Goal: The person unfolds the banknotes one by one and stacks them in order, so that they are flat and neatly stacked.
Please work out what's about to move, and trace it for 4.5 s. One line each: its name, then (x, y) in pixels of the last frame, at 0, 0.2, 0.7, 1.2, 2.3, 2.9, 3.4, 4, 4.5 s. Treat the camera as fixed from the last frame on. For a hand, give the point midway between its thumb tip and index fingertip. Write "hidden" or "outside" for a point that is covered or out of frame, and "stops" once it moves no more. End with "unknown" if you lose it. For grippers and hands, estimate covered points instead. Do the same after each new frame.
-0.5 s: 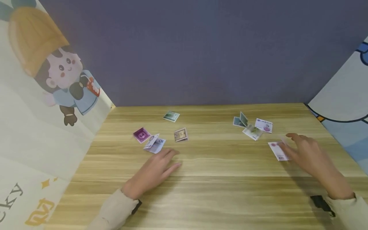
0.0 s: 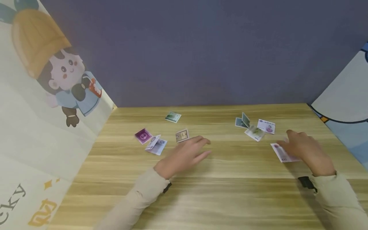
pink 100 banknote: (284, 153) (284, 153) (283, 153) (277, 148) (238, 150) (229, 157) (220, 162) (215, 155) (213, 154)
left hand: (212, 149) (217, 150) (218, 153) (219, 151) (221, 146) (213, 156) (199, 156) (198, 152) (195, 154)
right hand: (288, 139) (287, 140) (292, 143) (286, 138) (244, 136) (239, 147) (237, 154) (233, 148) (232, 149)

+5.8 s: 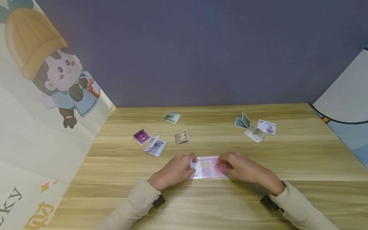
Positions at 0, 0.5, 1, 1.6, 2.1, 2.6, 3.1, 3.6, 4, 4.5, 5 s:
left hand: (198, 168) (198, 168) (199, 169) (199, 164) (197, 161) (189, 153) (166, 144) (158, 141) (157, 142) (152, 143) (151, 139)
right hand: (222, 169) (222, 172) (222, 168) (221, 163) (221, 162) (214, 160) (199, 154) (183, 146) (180, 147) (181, 147) (180, 143)

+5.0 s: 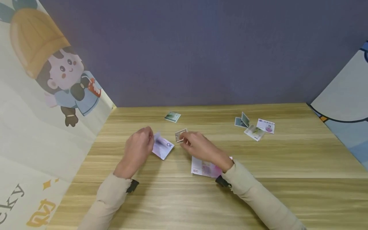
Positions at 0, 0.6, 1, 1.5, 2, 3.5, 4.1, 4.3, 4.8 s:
blue 10 banknote: (161, 146) (177, 142) (189, 145) (208, 150) (215, 158) (213, 167) stops
left hand: (152, 137) (163, 133) (177, 137) (192, 143) (201, 153) (200, 162) (200, 161) (201, 160) (203, 155)
right hand: (181, 142) (184, 139) (198, 141) (220, 144) (226, 153) (222, 163) (223, 163) (223, 161) (229, 152)

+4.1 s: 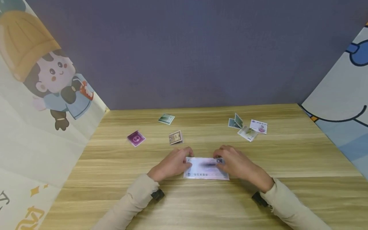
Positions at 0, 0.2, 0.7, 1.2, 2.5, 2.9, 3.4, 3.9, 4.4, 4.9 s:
light purple 5 banknote: (259, 127) (259, 127) (259, 127) (259, 127) (258, 126) (260, 127) (263, 128) (263, 122) (247, 122) (221, 136)
left hand: (194, 163) (194, 161) (196, 156) (199, 154) (205, 135) (206, 136) (207, 138) (209, 141) (211, 140) (208, 137)
right hand: (217, 164) (217, 162) (222, 153) (244, 134) (263, 126) (267, 127) (271, 127) (270, 118) (252, 118) (225, 132)

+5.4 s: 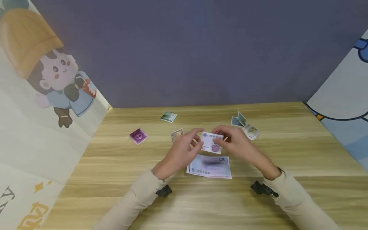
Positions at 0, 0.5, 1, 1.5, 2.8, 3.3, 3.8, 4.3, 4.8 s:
light purple 5 banknote: (212, 142) (212, 145) (212, 147) (209, 152) (208, 165) (208, 166) (206, 166) stops
left hand: (205, 137) (206, 139) (203, 145) (201, 144) (192, 158) (193, 158) (197, 160) (198, 168) (201, 168)
right hand: (214, 138) (213, 138) (212, 142) (221, 146) (211, 160) (210, 160) (209, 162) (210, 168) (210, 168)

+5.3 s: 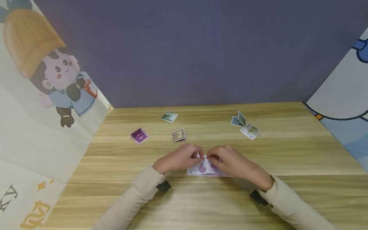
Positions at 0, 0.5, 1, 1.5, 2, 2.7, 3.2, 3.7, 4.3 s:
light green banknote: (170, 117) (170, 117) (170, 117) (170, 117) (170, 117) (172, 117) (173, 115) (180, 112) (187, 114)
left hand: (205, 162) (202, 156) (195, 146) (174, 122) (163, 111) (168, 112) (167, 110) (173, 105) (180, 110)
right hand: (210, 161) (215, 154) (218, 149) (213, 143) (203, 128) (201, 121) (202, 122) (194, 114) (198, 115)

